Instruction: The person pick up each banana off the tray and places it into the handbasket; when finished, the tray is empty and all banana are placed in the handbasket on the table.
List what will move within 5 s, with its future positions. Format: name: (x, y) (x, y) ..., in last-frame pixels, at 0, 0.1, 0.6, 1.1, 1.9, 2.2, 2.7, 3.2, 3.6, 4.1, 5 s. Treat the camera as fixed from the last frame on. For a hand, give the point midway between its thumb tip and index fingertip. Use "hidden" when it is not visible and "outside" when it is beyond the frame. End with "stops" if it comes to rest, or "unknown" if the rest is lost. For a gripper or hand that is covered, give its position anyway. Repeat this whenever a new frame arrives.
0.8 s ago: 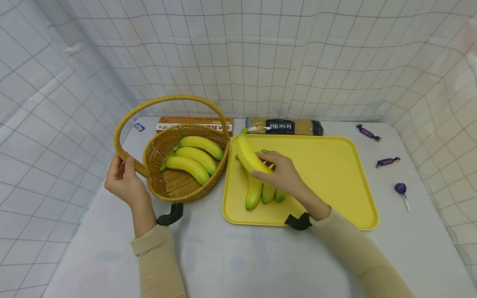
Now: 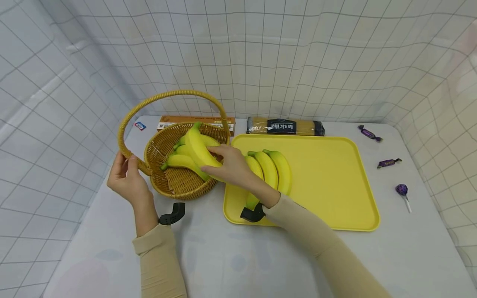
yellow banana with green tips: (199, 153) (192, 153) (168, 163) (169, 174) (170, 173) (170, 174) (174, 177) stops
right hand: (196, 159) (189, 159) (165, 169) (170, 183) (168, 178) (167, 173) (180, 163) (229, 162) (261, 161) (275, 162) (275, 167)

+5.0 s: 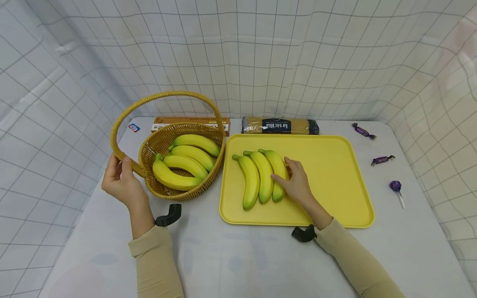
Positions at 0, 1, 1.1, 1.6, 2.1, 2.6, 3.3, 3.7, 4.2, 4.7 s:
yellow banana with green tips: (279, 171) (279, 171) (280, 171) (284, 168) (283, 164) (269, 158) (208, 137) (193, 128) (185, 128) (190, 131)
right hand: (271, 166) (271, 167) (272, 167) (278, 166) (278, 162) (261, 155) (206, 138) (192, 130) stops

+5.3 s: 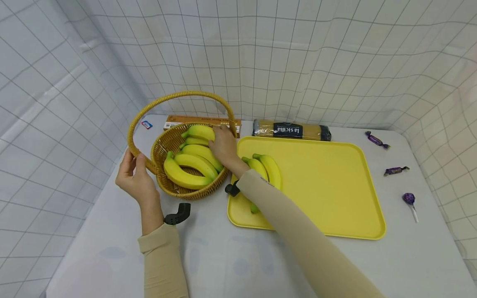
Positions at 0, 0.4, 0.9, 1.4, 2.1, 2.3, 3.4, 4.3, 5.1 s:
right hand: (204, 134) (202, 132) (205, 140) (237, 154) (266, 167) (267, 167) (266, 171) (274, 170) (266, 163)

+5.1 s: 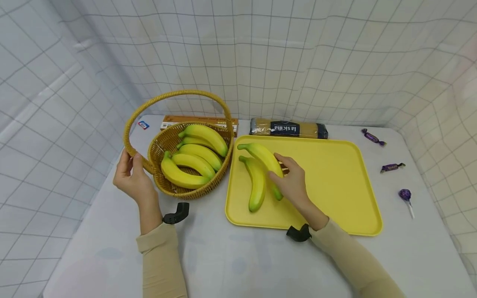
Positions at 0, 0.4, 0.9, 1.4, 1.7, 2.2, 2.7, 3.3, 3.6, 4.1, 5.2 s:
yellow banana with green tips: (270, 162) (239, 150) (207, 135) (196, 134) (194, 138) (196, 142) (197, 143) (198, 143) (204, 146) stops
right hand: (263, 162) (235, 149) (204, 136) (193, 136) (193, 139) (194, 143) (194, 144) (195, 143) (205, 145) (234, 151) (250, 170)

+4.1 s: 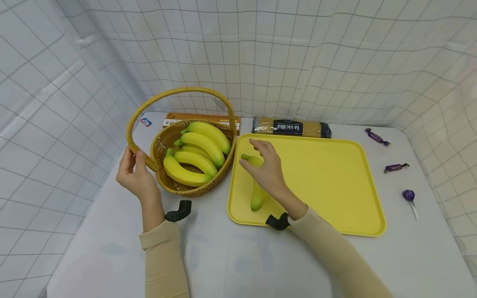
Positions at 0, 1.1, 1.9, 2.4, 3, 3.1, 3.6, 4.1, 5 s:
yellow banana with green tips: (258, 187) (258, 187) (261, 179) (263, 177) (265, 175) (265, 174) (263, 171) (231, 152) (187, 144)
right hand: (237, 150) (252, 169) (252, 172) (255, 172) (257, 170) (257, 170) (255, 165) (225, 148) (184, 143)

